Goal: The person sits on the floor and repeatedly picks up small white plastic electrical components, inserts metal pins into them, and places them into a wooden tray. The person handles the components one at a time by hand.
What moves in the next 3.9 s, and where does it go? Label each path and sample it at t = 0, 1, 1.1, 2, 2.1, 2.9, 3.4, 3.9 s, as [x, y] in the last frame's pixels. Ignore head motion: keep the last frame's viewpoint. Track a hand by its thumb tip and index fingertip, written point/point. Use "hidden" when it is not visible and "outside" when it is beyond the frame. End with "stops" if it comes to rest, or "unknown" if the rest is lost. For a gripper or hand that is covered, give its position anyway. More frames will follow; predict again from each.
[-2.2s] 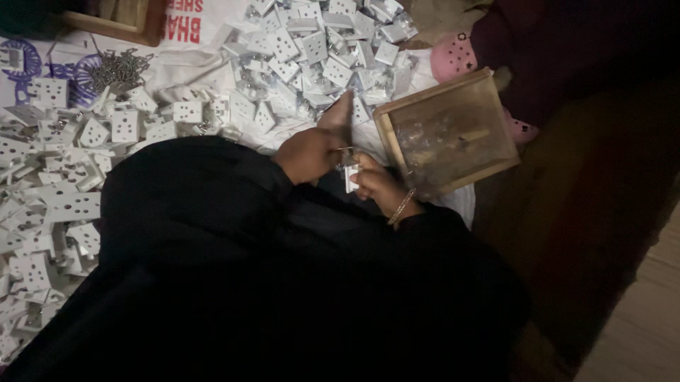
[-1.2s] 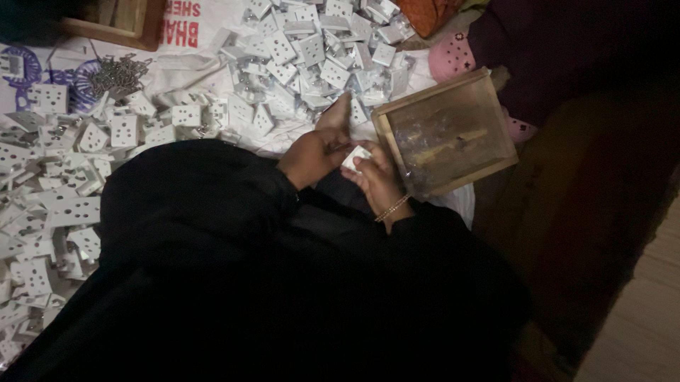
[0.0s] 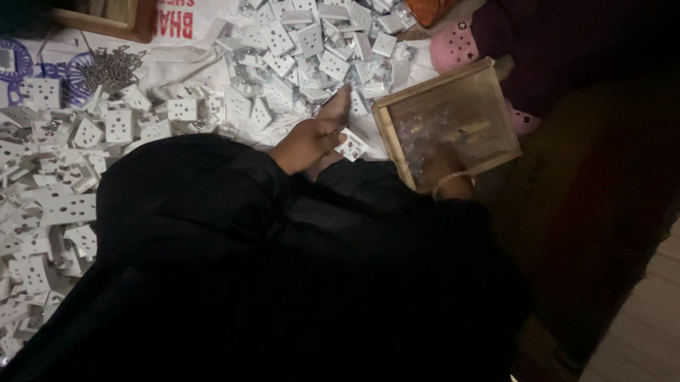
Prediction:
left hand: [343, 139]/[339, 145] [342, 141]/[342, 137] [341, 141]/[341, 137] [342, 140]/[337, 139] [342, 136]/[340, 130] [141, 91]/[124, 89] [160, 74]/[157, 76] [246, 108]/[224, 94]
right hand: [421, 159]/[421, 158] [438, 142]/[437, 134] [439, 137]/[442, 131] [413, 149]/[409, 146] [400, 149]/[398, 138] [347, 173]/[349, 161] stops

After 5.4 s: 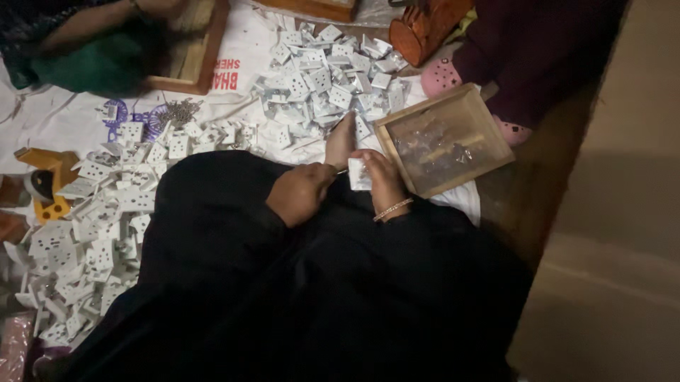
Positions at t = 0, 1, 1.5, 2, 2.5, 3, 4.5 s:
white plastic socket: [359, 174] [358, 185] [359, 183] [349, 184] [354, 194] [354, 195] [349, 198]
left hand: [333, 183]/[336, 170] [357, 205]/[335, 206] [360, 202]/[344, 210] [348, 192]/[335, 214] [363, 217]/[337, 189] [363, 215]/[334, 190] [355, 212]/[332, 208]
right hand: [370, 154]/[354, 156] [359, 163]/[356, 163] [370, 161]/[358, 165] [359, 164]/[354, 162] [362, 165]/[348, 174] [360, 167]/[351, 179] [351, 172]/[340, 193]

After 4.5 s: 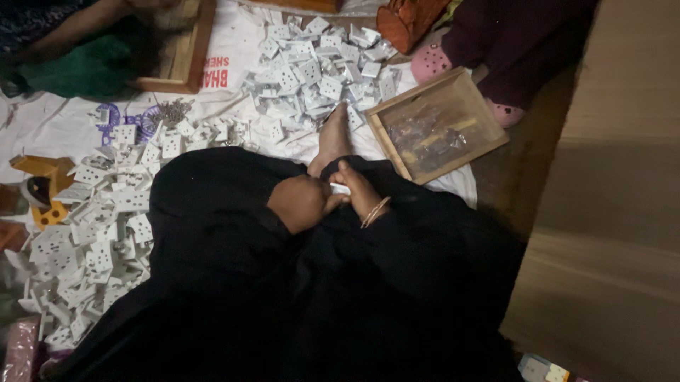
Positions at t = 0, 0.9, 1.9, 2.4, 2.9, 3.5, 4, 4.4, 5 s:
white plastic socket: [340, 190] [342, 185] [342, 181] [345, 177] [344, 180] [339, 178] [337, 173] [338, 174] [331, 178]
small clear plastic pouch: hidden [345, 197] [344, 205] [333, 208] [337, 208] [335, 211] [339, 202] [339, 205] [338, 212]
thin metal screws: hidden hidden hidden [300, 163] [312, 162] [328, 161] hidden hidden hidden
left hand: [346, 203]/[323, 200] [340, 211]/[330, 199] [341, 198]/[339, 186] [301, 168]/[295, 169] [271, 42]/[253, 13] [335, 176]/[331, 165] [324, 163]/[320, 162] [320, 165]/[321, 165] [327, 171]/[326, 165]
right hand: [341, 164]/[331, 186] [355, 157]/[332, 180] [353, 159]/[328, 179] [328, 183]/[335, 174] [330, 187]/[334, 177] [329, 192]/[336, 161] [328, 180]/[333, 168] [324, 183]/[332, 161] [323, 195]/[326, 179]

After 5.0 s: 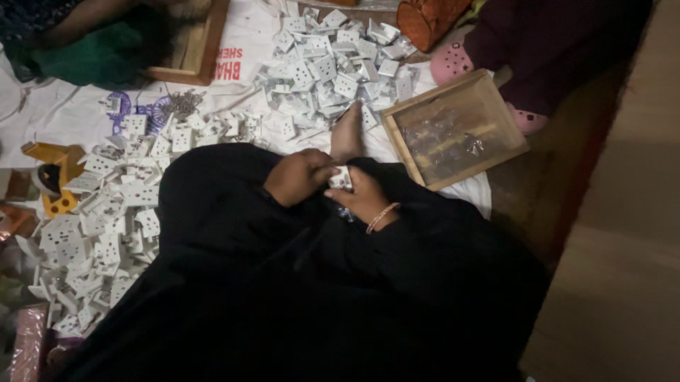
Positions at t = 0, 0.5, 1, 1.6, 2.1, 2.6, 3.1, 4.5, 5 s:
small clear plastic pouch: [345, 212] [357, 218] [355, 181] hidden hidden hidden hidden hidden hidden
left hand: [337, 172]/[336, 165] [163, 122]/[154, 126] [248, 115]/[237, 107] [294, 139]/[293, 134] [316, 139]/[305, 130] [312, 141]/[308, 119] [357, 167]/[361, 150] [378, 182]/[368, 188] [383, 170]/[371, 196]
right hand: [331, 194]/[335, 177] [338, 193]/[340, 182] [364, 184]/[366, 153] [459, 151]/[458, 140] [450, 155]/[463, 133] [442, 138]/[448, 121] [386, 160]/[383, 154] [410, 149]/[394, 157] [401, 153]/[391, 156]

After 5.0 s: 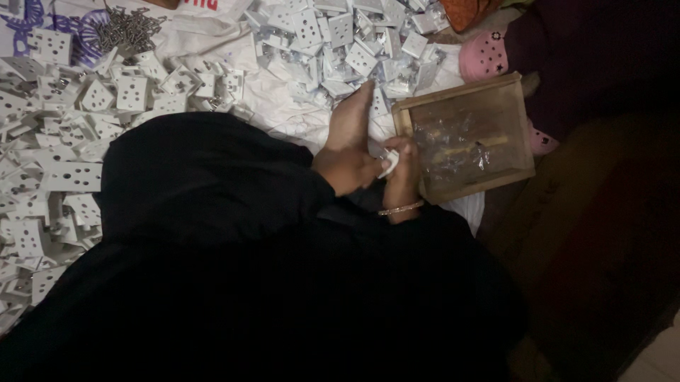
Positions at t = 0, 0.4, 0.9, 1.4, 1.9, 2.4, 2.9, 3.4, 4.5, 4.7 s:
white plastic socket: [389, 162] [388, 166] [384, 166] [383, 166] [379, 164] [382, 166] [392, 162] [380, 165] [373, 149] [369, 150]
small clear plastic pouch: hidden hidden hidden hidden hidden hidden [384, 191] [373, 195] [359, 184] [357, 185]
left hand: [389, 166]/[365, 187] [382, 193]/[371, 157] [381, 193]/[359, 171] [382, 170]/[359, 173] [381, 180]/[361, 174] [380, 184]/[368, 181] [380, 202]/[369, 185] [375, 172]/[384, 149] [366, 73]/[373, 76] [367, 79]/[376, 84]
right hand: [410, 146]/[393, 143] [405, 142]/[384, 151] [394, 142]/[382, 154] [394, 150]/[373, 150] [396, 144]/[371, 151] [398, 149]/[367, 154] [421, 134]/[385, 153] [403, 134]/[371, 143] [357, 152]/[362, 145] [351, 155]/[360, 143]

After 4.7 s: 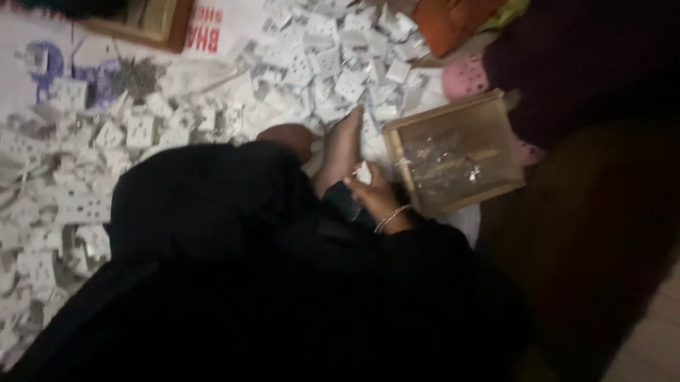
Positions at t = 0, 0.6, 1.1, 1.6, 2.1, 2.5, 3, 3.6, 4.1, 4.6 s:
white plastic socket: [363, 173] [379, 165] [366, 205] [330, 233] [316, 244] [404, 195] [395, 168] [384, 169] [389, 175] [388, 174]
left hand: [356, 108]/[365, 112] [379, 125]/[379, 109] [353, 158]/[355, 146] [351, 172]/[357, 163] outside [289, 101]/[288, 94] [337, 85]/[331, 77] [383, 140]/[384, 110] [379, 149]/[387, 108] [378, 162]/[379, 161]
right hand: [346, 179]/[354, 167] [364, 171]/[377, 155] [353, 211]/[367, 195] [322, 246]/[324, 224] [309, 252]/[301, 242] [382, 194]/[390, 171] [380, 168]/[385, 156] [371, 171]/[377, 161] [379, 179]/[385, 164] [380, 178]/[382, 169]

